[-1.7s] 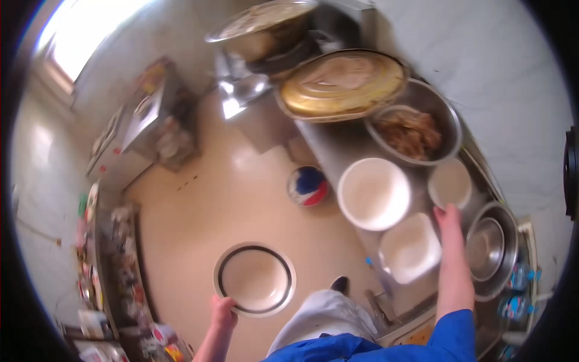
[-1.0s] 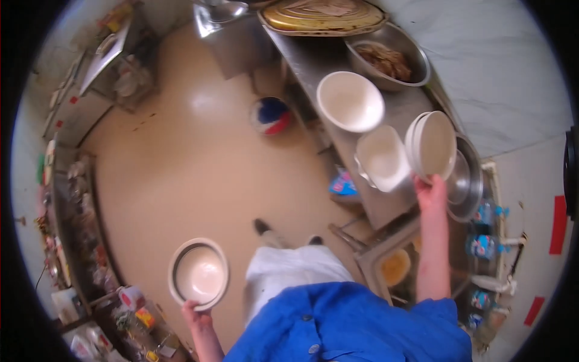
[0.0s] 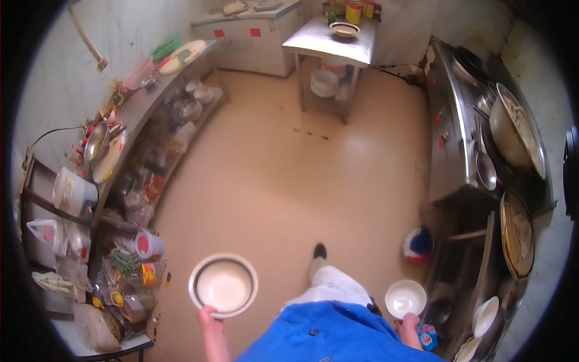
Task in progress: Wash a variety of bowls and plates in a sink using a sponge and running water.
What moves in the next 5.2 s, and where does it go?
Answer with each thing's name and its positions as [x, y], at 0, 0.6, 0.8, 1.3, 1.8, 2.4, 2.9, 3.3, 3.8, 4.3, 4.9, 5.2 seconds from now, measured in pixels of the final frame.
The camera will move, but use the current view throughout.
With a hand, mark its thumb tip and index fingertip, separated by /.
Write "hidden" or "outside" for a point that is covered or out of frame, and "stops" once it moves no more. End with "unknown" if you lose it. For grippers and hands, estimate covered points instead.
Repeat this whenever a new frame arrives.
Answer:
white bowl with dark ring: [223, 285] [161, 176] [159, 134] [165, 79] [178, 66] hidden hidden hidden hidden [186, 59] hidden hidden
stack of small white bowls: [405, 300] [271, 97] [247, 82] [214, 52] [199, 50] hidden hidden hidden hidden hidden hidden hidden
left hand: [215, 308]/[212, 297] [155, 191]/[157, 193] [151, 147]/[153, 150] [159, 83]/[159, 87] [172, 66]/[173, 69] [180, 78]/[182, 78] [187, 85]/[188, 86] [185, 83]/[187, 84] [193, 78]/[197, 77] [252, 60]/[253, 61] [286, 101]/[290, 100] [281, 110]/[284, 107]
right hand: [408, 314]/[410, 309] [276, 103]/[278, 106] [249, 84]/[253, 89] [219, 49]/[219, 51] [202, 47]/[204, 48] [207, 66]/[207, 67] [209, 71]/[210, 72] [203, 62]/[205, 63] [187, 55]/[188, 57] [185, 65]/[185, 67] [188, 115]/[187, 118] [172, 187]/[171, 189]

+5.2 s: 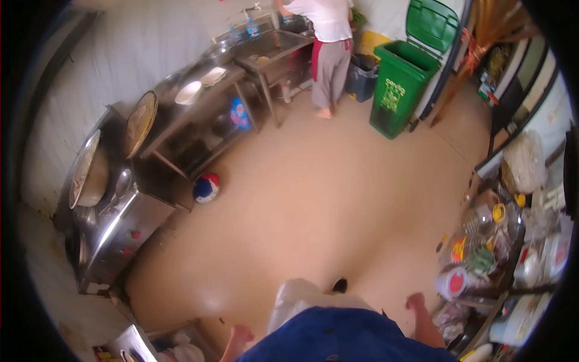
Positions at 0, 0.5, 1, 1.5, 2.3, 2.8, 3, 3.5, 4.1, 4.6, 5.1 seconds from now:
white faucet with red-capped lever: [252, 10] [252, 10] [252, 10] [252, 10] outside stops
gray-green scouring cloth: hidden hidden hidden [294, 53] [294, 53] [294, 52] [294, 51] [281, 38] [279, 36] [276, 35] [260, 24]
left hand: [253, 333]/[249, 334] [252, 195]/[251, 197] [270, 113]/[268, 114] [257, 48]/[257, 50] [265, 10]/[267, 12] [270, 19]/[273, 20] [269, 25]/[270, 28] [264, 23]/[268, 24] [263, 18]/[267, 19] [260, 18]/[263, 19] [251, 7]/[252, 7]
right hand: [408, 307]/[411, 305] [376, 183]/[379, 185] [362, 95]/[365, 96] [277, 8]/[277, 9] outside [273, 24]/[275, 26] [281, 35]/[283, 34] [265, 20]/[265, 21] [266, 18]/[266, 21] [262, 14]/[263, 15] [251, 1]/[251, 3]

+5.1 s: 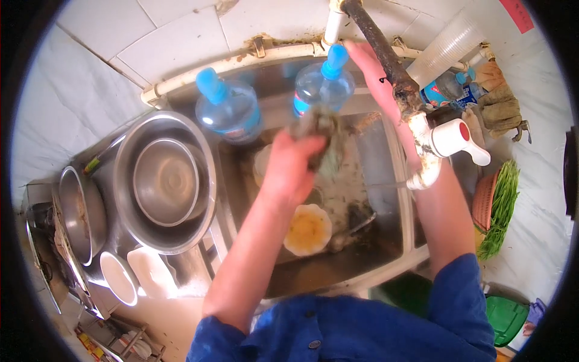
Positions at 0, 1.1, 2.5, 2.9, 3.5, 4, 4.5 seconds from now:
gray-green scouring cloth: [321, 140] [323, 197] [339, 195] [340, 203] [361, 190] [327, 231] hidden
white scalloped plate: [307, 230] [307, 230] [307, 230] [307, 230] [307, 230] [305, 226] [321, 208]
left hand: [329, 134]/[335, 120] [335, 207]/[335, 200] [346, 179]/[355, 183] [343, 176]/[337, 183] [321, 209]/[321, 203] [281, 227]/[280, 225] [311, 204]/[308, 201]
right hand: [368, 47]/[359, 58] [341, 203]/[333, 195] [339, 196]/[346, 194] [341, 181]/[335, 180] [349, 179]/[351, 178] [316, 217]/[321, 216] [351, 192]/[351, 191]

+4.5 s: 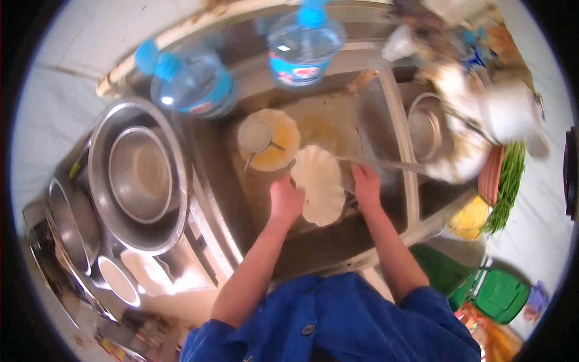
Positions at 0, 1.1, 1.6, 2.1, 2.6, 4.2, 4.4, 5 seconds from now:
gray-green scouring cloth: hidden [403, 146] [351, 140] [402, 124] [397, 159] [410, 180] [424, 181] [398, 174]
white scalloped plate: [318, 185] [400, 177] [373, 175] [399, 167] [387, 144] [396, 133] [408, 140] [377, 170]
left hand: [302, 187]/[299, 183] [378, 176]/[376, 157] [344, 180]/[341, 155] [375, 165]/[368, 147] [364, 150]/[359, 132] [367, 136]/[365, 125] [382, 138]/[377, 122] [370, 211]/[375, 194]
right hand: [349, 169]/[349, 167] [401, 153]/[404, 140] [357, 165]/[353, 148] [385, 133]/[388, 125] [389, 181]/[389, 169] [412, 185]/[410, 179] [423, 174]/[419, 169] [396, 175]/[393, 175]

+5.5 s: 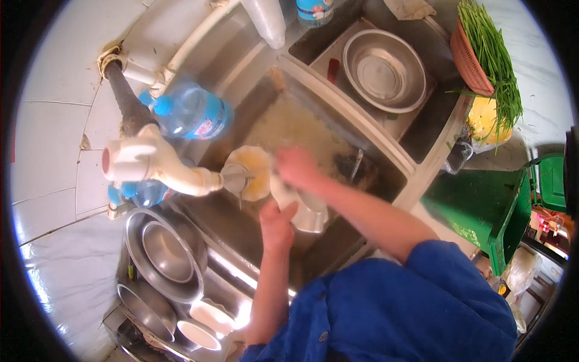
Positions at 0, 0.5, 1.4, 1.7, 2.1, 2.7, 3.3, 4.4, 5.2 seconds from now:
gray-green scouring cloth: [277, 167] [265, 180] [277, 157] [272, 169] [268, 156] [258, 167] [301, 169] [269, 172] [287, 147]
white scalloped plate: [299, 201] [298, 201] [293, 170] [296, 176] [292, 197] [292, 203] [274, 136] [296, 205] [294, 192]
left hand: [291, 202]/[291, 191] [284, 204]/[283, 194] [287, 180]/[284, 167] [286, 183]/[284, 170] [285, 197]/[284, 185] [275, 212]/[274, 190] [279, 144]/[275, 148] [281, 210]/[283, 201] [271, 189]/[272, 174]
right hand: [274, 177]/[273, 172] [271, 188]/[268, 182] [279, 173]/[277, 166] [280, 182]/[274, 175] [278, 170]/[273, 168] [272, 165]/[269, 159] [303, 172]/[303, 166] [269, 192]/[266, 187] [289, 148]/[289, 144]

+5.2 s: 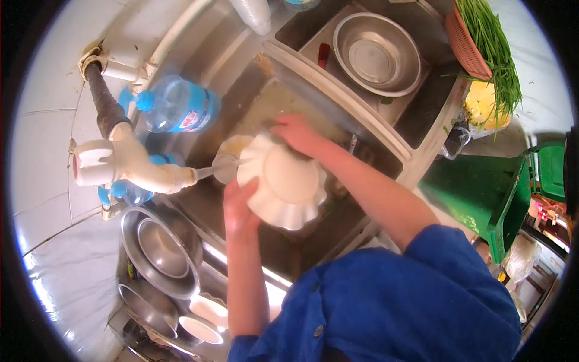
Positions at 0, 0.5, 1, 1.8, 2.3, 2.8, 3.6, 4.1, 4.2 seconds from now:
gray-green scouring cloth: [274, 133] [284, 160] [305, 215] [259, 181] [313, 198] [323, 186] [324, 215] [328, 205] [334, 178]
white scalloped plate: [282, 181] [272, 141] [262, 201] [213, 320] [209, 313] stops
scalloped plate with yellow residue: [233, 157] [233, 157] [233, 157] [231, 181] [276, 190] [289, 184] [273, 203] stops
white scalloped plate: hidden hidden hidden hidden hidden hidden [299, 200] [279, 184] [274, 177]
small white cup: [224, 167] [224, 167] [224, 167] [225, 182] [266, 189] [283, 186] [249, 211] hidden hidden
small metal spoon: hidden hidden hidden [248, 177] [296, 186] [314, 185] hidden hidden hidden
small metal spoon: [233, 195] [233, 195] [233, 195] [230, 203] [270, 211] [287, 210] [252, 233] hidden hidden
left hand: [256, 180]/[258, 163] [279, 166]/[276, 168] [244, 254]/[234, 242] [215, 334]/[211, 329] [218, 326]/[219, 321] [221, 326]/[224, 323] [287, 243]/[288, 241] [263, 199]/[262, 190] [255, 192]/[254, 187]
right hand: [276, 134]/[276, 131] [284, 134]/[275, 140] [286, 197]/[279, 184] [250, 175]/[257, 172] [301, 185]/[309, 185] [308, 182]/[322, 175] [315, 202]/[319, 198] [321, 192]/[322, 184] [318, 177]/[322, 168]

